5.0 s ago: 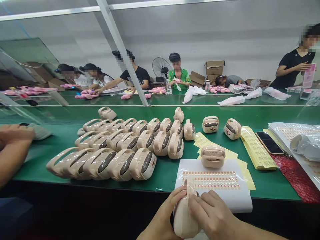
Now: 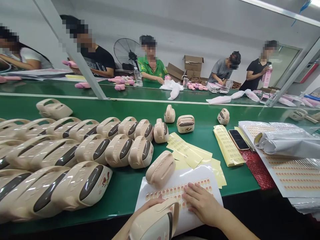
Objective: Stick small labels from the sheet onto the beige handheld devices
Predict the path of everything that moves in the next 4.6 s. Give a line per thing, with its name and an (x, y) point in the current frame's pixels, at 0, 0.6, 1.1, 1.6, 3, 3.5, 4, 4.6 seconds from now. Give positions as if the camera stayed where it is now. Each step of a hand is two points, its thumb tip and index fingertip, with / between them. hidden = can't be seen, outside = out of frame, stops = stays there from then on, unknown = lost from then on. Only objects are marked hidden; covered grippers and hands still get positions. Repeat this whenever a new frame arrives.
beige handheld device: (153, 223) (166, 214) (174, 207) (176, 203) (175, 202) (174, 202) stops
right hand: (190, 209)/(182, 196) (211, 196)/(205, 195) (207, 199)/(199, 208) (200, 202)/(194, 195) (197, 198)/(191, 206) (194, 197)/(191, 209) (201, 185)/(200, 198) (190, 196)/(193, 191)

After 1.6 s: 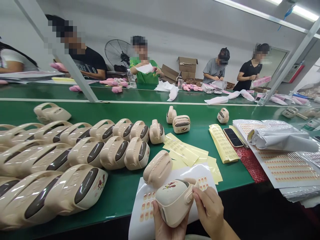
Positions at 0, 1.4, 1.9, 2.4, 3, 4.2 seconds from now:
beige handheld device: (174, 201) (175, 201) (174, 202) (174, 202) (172, 202) (178, 212)
left hand: (158, 201)/(168, 187) (160, 202)/(170, 188) (160, 203)/(170, 188) (158, 200)/(171, 186) (156, 197)/(170, 186) (180, 237)/(176, 193)
right hand: (197, 197)/(191, 191) (194, 193)/(188, 202) (191, 192)/(188, 204) (197, 181)/(197, 194) (188, 192)/(190, 188) (185, 199)/(179, 206)

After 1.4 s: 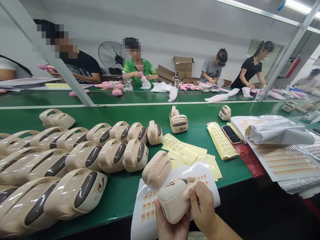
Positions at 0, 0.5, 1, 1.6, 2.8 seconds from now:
beige handheld device: (174, 199) (174, 200) (174, 200) (172, 201) (178, 210)
left hand: (160, 201)/(170, 187) (160, 202)/(170, 187) (158, 199)/(170, 185) (156, 197)/(169, 185) (181, 234)/(175, 191)
right hand: (192, 191)/(188, 199) (189, 190)/(188, 201) (195, 179)/(197, 191) (187, 190)/(189, 186) (184, 197)/(179, 204)

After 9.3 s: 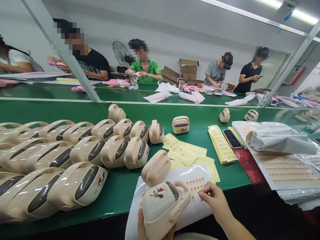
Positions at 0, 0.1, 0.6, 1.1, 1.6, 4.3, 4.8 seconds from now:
beige handheld device: (162, 209) (168, 206) (173, 203) (174, 203) (179, 202) (209, 116) (209, 116)
beige handheld device: (181, 125) (181, 125) (181, 125) (181, 125) (181, 125) (187, 131) (178, 159)
left hand: (152, 210)/(159, 197) (153, 210)/(163, 195) (157, 204)/(170, 190) (161, 204)/(168, 191) (171, 219)/(167, 186) unknown
right hand: (197, 193)/(201, 200) (198, 193)/(201, 201) (188, 195)/(190, 206) (183, 198)/(193, 185) (197, 178)/(198, 169) (193, 124)/(192, 129) (192, 197)/(188, 188)

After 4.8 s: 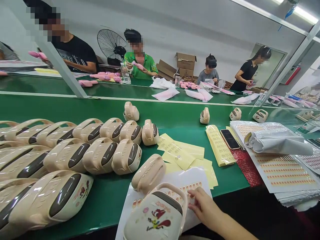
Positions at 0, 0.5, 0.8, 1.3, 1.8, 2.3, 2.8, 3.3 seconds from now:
beige handheld device: (176, 160) (154, 220) (158, 222) (157, 221) (159, 222) (169, 225) stops
right hand: (189, 203)/(185, 193) (188, 205)/(191, 206) (179, 210)/(183, 219) (174, 210)/(178, 219) (188, 187)/(190, 185) (174, 211)/(176, 195) (176, 213)/(173, 206) (178, 214)/(174, 207)

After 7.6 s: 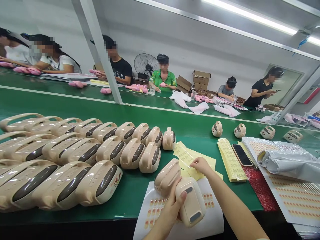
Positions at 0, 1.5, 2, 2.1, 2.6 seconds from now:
beige handheld device: (190, 201) (192, 200) (169, 212) (165, 215) (142, 227)
right hand: (190, 162)/(190, 163) (197, 199)/(201, 202) (193, 158)/(193, 155) (194, 165)/(194, 160) (189, 219)/(185, 220)

